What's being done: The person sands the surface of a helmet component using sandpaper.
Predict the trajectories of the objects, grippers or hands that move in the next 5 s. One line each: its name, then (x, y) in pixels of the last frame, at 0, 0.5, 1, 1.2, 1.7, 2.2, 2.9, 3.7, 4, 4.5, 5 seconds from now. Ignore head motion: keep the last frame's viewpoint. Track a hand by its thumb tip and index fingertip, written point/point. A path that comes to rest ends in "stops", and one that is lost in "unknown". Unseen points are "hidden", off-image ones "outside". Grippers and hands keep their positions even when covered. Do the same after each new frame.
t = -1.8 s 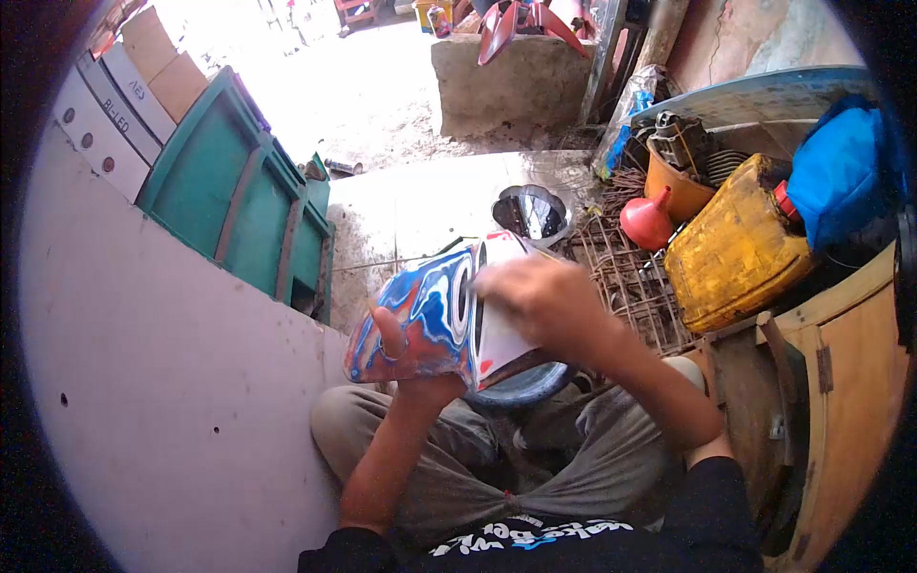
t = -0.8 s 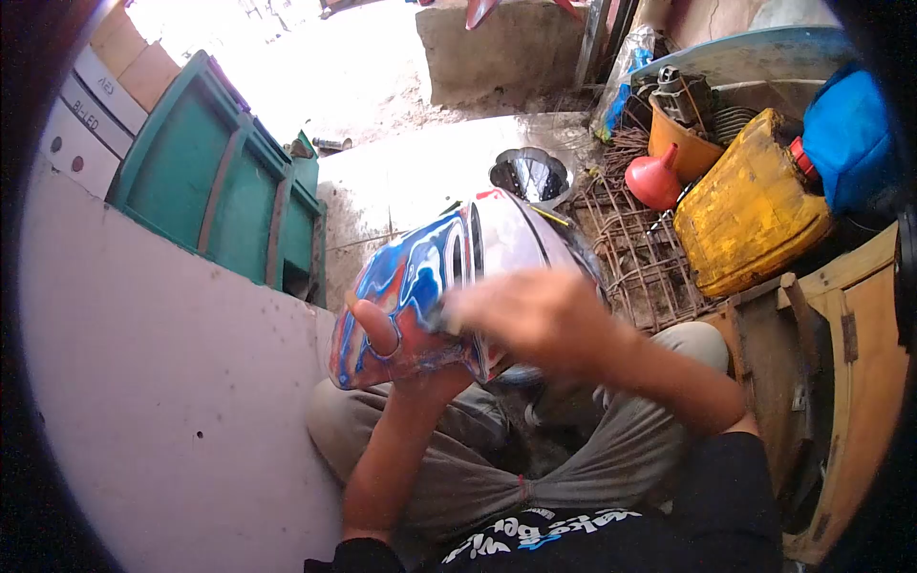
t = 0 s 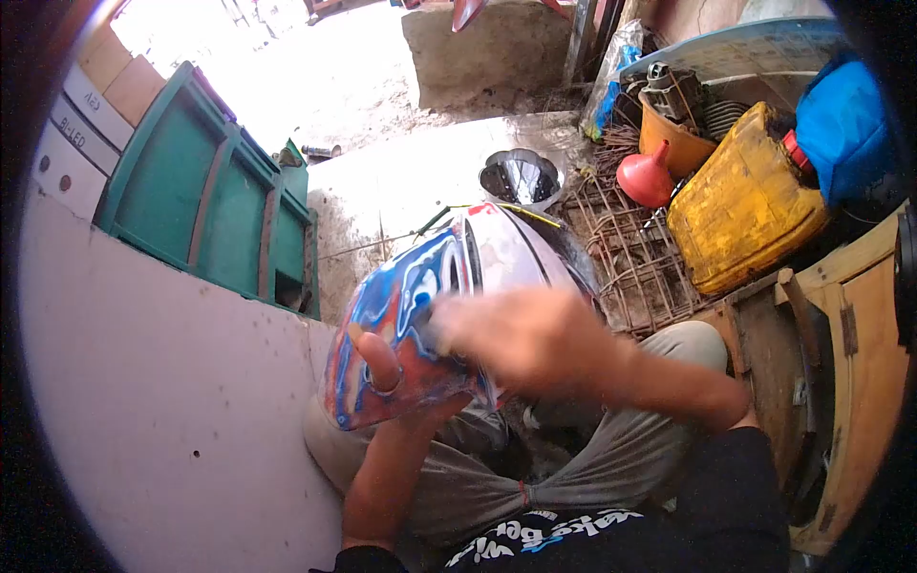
blue, red and white plastic helmet shell: (458, 284) (454, 300) (450, 288) (443, 291) (455, 304) (453, 280) (463, 302) (461, 339) (450, 289) hidden hidden
small piece of gray sandpaper: (428, 332) (463, 251) (422, 360) (426, 348) (468, 244) (436, 328) (468, 239) (441, 298) (429, 332) (415, 362) (471, 241)
left hand: (336, 346)/(439, 274) (325, 323)/(435, 257) (320, 318)/(432, 253) (318, 319)/(423, 251) (309, 332)/(434, 250) (316, 335)/(437, 263) (323, 336)/(428, 257) (429, 378)/(452, 296) (440, 383)/(464, 288) unknown
right hand: (477, 340)/(454, 323) (495, 274)/(478, 248) (472, 348)/(451, 329) (461, 356)/(451, 335) (507, 269)/(481, 246) (481, 320)/(453, 302) (494, 285)/(480, 263) (485, 325)/(461, 294) (482, 348)/(450, 325) (490, 310)/(466, 292) (503, 267)/(480, 251)

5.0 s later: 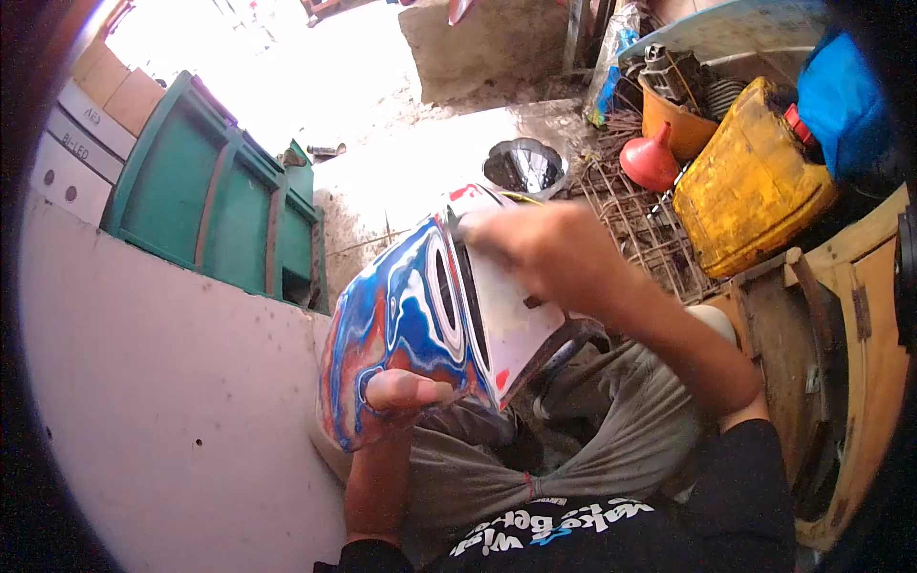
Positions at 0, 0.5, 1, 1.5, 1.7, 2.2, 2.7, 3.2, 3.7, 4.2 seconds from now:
blue, red and white plastic helmet shell: hidden hidden hidden hidden hidden (441, 331) (458, 299) (450, 281) (429, 323) (449, 299)
small piece of gray sandpaper: (458, 226) (426, 281) (411, 299) (462, 213) (415, 300) (412, 300) (475, 214) (408, 344) (420, 297) (466, 221)
right hand: (491, 252)/(469, 237) (475, 294)/(446, 276) (463, 317)/(434, 297) (499, 236)/(484, 222) (468, 312)/(436, 296) (466, 315)/(447, 298) (513, 240)/(495, 219) (456, 332)/(436, 314) (471, 314)/(445, 298) (506, 246)/(486, 228)

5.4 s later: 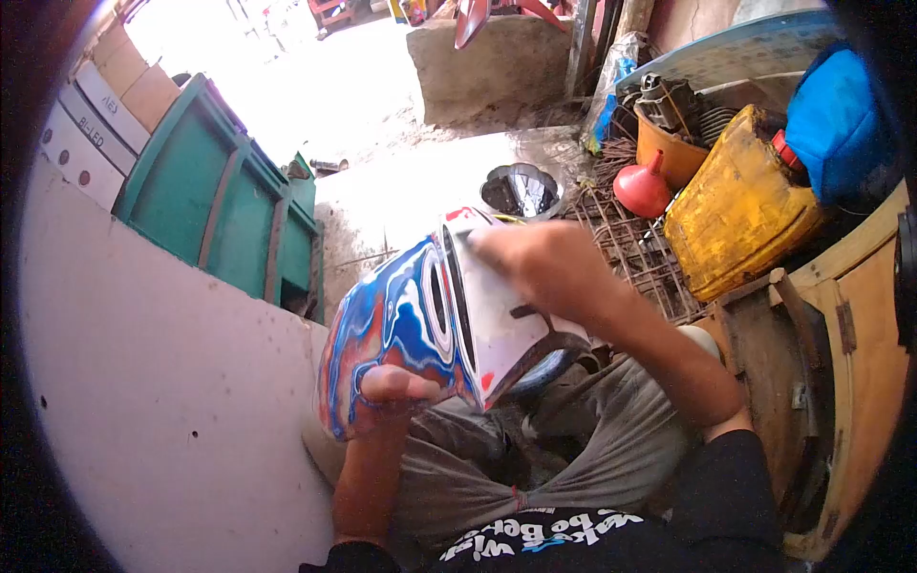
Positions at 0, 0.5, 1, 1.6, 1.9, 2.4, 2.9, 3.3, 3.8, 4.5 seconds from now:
blue, red and white plastic helmet shell: (450, 312) (448, 306) (447, 300) (444, 295) (443, 290) (441, 349) (442, 371) (438, 367) stops
small piece of gray sandpaper: (464, 239) (440, 270) (404, 358) (403, 354) (405, 338) (410, 326) (425, 334) (434, 348) (437, 322) (446, 317)
right hand: (500, 269)/(478, 249) (474, 287)/(473, 278) (452, 340)/(440, 326) (456, 341)/(430, 327) (452, 347)/(423, 328) (451, 345)/(417, 329) (454, 349)/(434, 333) (465, 366)/(441, 353) (468, 334)/(453, 325) (465, 346)/(450, 335)

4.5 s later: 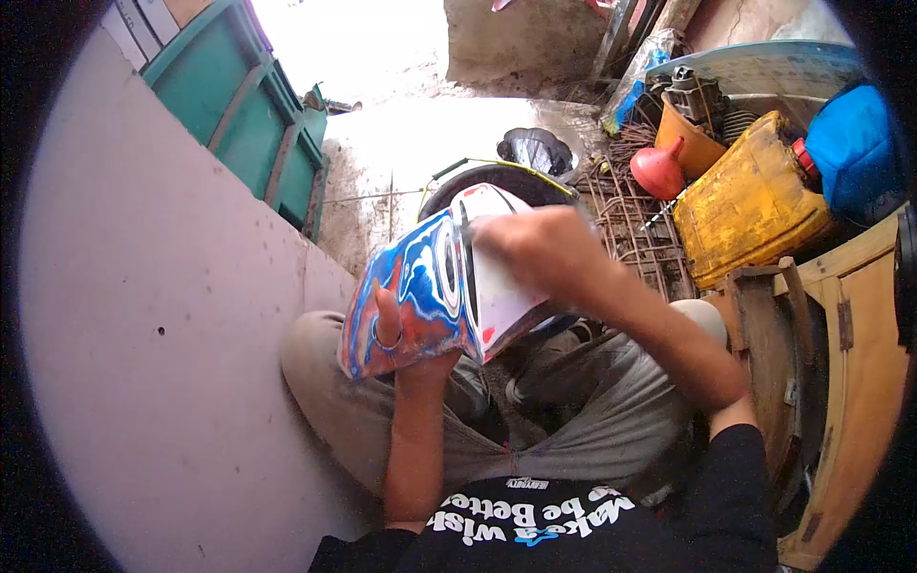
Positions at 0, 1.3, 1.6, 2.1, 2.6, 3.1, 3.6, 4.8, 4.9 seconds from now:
blue, red and white plastic helmet shell: (458, 281) (468, 283) (482, 278) (412, 273) (425, 266) (412, 242) (463, 258) (466, 249) (465, 247)
small piece of gray sandpaper: (471, 235) (442, 247) (545, 175) (564, 166) (581, 159) (597, 152) (480, 156) (528, 258) (524, 256)
left hand: (364, 293)/(428, 234) (371, 300)/(431, 240) (342, 318)/(430, 238) (248, 381)/(321, 259) (279, 384)/(347, 251) (191, 313)/(325, 169) (301, 262)/(409, 199) (446, 225)/(466, 211) (440, 219)/(462, 210)
right hand: (486, 268)/(472, 254) (474, 252)/(447, 243) (536, 176)/(539, 170) (551, 232)/(549, 240) (508, 285)/(515, 276) (596, 143)/(596, 145) (488, 168)/(476, 152) (504, 240)/(508, 251) (512, 255)/(512, 255)

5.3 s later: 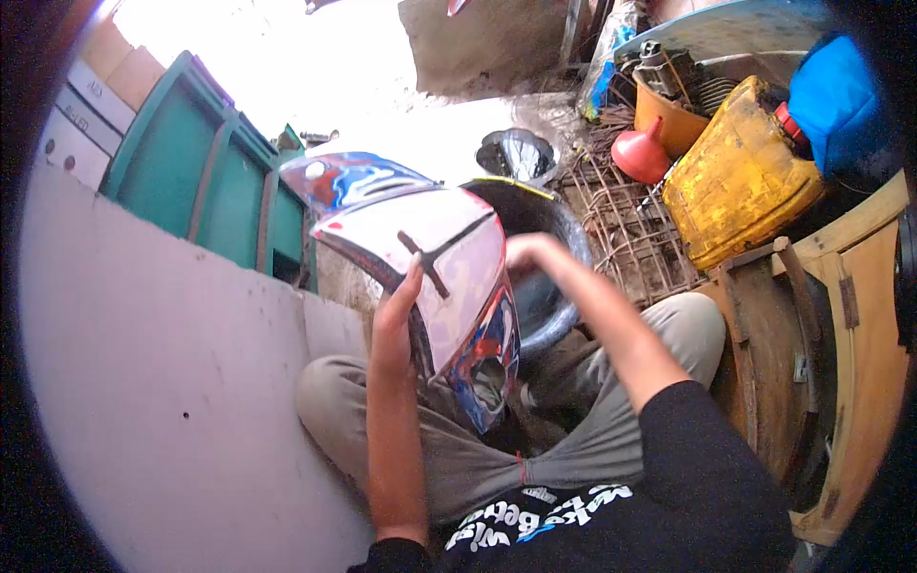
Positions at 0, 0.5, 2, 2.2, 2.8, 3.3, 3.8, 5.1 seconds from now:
blue, red and white plastic helmet shell: (427, 261) (441, 297) (442, 306) (442, 300) (433, 295) (441, 294) (424, 282) (409, 281)
small piece of gray sandpaper: (487, 269) (424, 272) (442, 295) (462, 261) (443, 266) (456, 282) (438, 287) (423, 306)
left hand: (408, 266)/(428, 248) (397, 261)/(438, 239) (377, 253)/(421, 226) (371, 255)/(408, 228) (365, 249)/(404, 223) (379, 240)/(422, 217) (365, 248)/(404, 221) (328, 256)/(364, 226)
right hand: (489, 274)/(487, 274) (461, 280)/(431, 267) (464, 298)/(447, 280) (459, 276)/(442, 258) (461, 282)/(435, 257) (467, 289)/(437, 267) (458, 291)/(435, 276) (456, 315)/(434, 301)

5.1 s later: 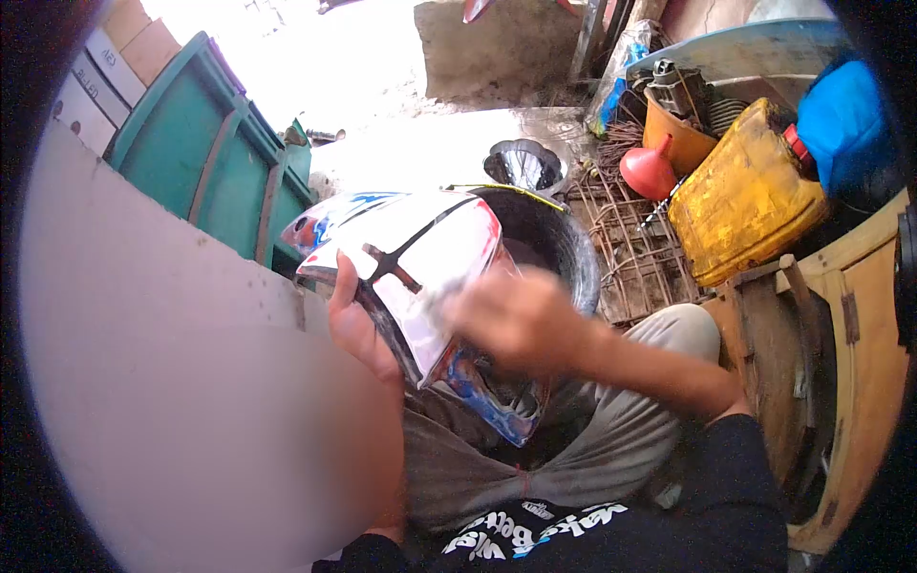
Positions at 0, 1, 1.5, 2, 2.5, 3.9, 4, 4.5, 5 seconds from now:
blue, red and white plastic helmet shell: (421, 284) (460, 266) (468, 286) (468, 284) (458, 256) (464, 290) (462, 283) (466, 308) (451, 344)
small piece of gray sandpaper: (437, 309) (424, 315) (451, 245) (487, 205) (443, 278) (523, 200) (527, 204) (514, 229) (526, 234)
left hand: (338, 252)/(377, 223) (372, 264)/(430, 237) (420, 269)/(461, 254) (404, 267)/(450, 253) (369, 257)/(422, 233) (349, 271)/(400, 232) (364, 295)/(424, 250) (529, 412)/(515, 346) (461, 371)/(438, 303)
right hand: (471, 320)/(449, 304) (472, 316)/(441, 291) (489, 268)/(460, 240) (506, 238)/(482, 210) (480, 296)/(459, 268) (531, 197)/(518, 198) (534, 204)/(522, 203) (523, 223)/(513, 226) (524, 236)/(530, 243)

